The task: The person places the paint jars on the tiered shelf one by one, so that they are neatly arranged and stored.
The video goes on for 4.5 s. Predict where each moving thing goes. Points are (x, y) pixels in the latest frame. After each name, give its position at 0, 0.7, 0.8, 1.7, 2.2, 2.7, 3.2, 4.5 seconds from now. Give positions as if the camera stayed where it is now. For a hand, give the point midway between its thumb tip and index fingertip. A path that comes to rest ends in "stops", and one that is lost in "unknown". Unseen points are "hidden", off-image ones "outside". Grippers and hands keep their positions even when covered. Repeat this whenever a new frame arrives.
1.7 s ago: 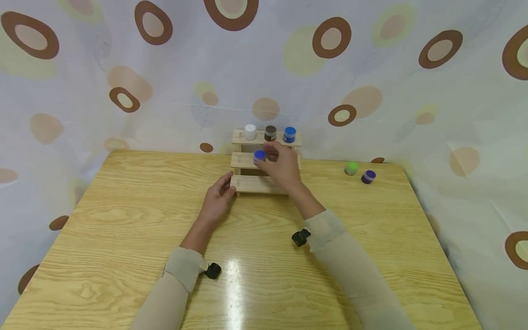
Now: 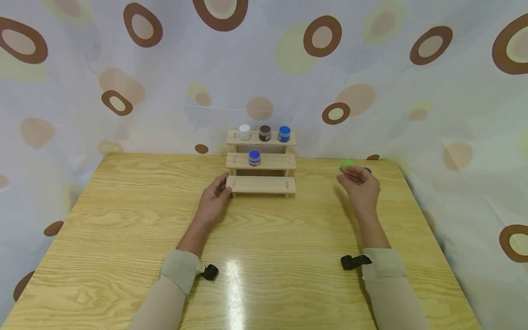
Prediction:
dark purple paint jar: (368, 171) (368, 171) (368, 171) (365, 174) (362, 174) (347, 172) (318, 165) (276, 158)
right hand: (345, 172) (367, 180) (370, 180) (367, 171) (364, 171) (350, 170) (322, 162) (281, 156)

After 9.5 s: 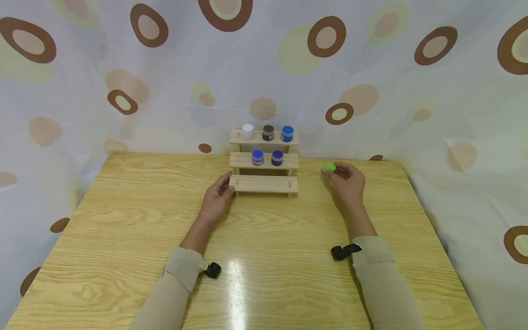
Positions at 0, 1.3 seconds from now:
lime green paint jar: (328, 170) (283, 178)
right hand: (332, 167) (289, 176)

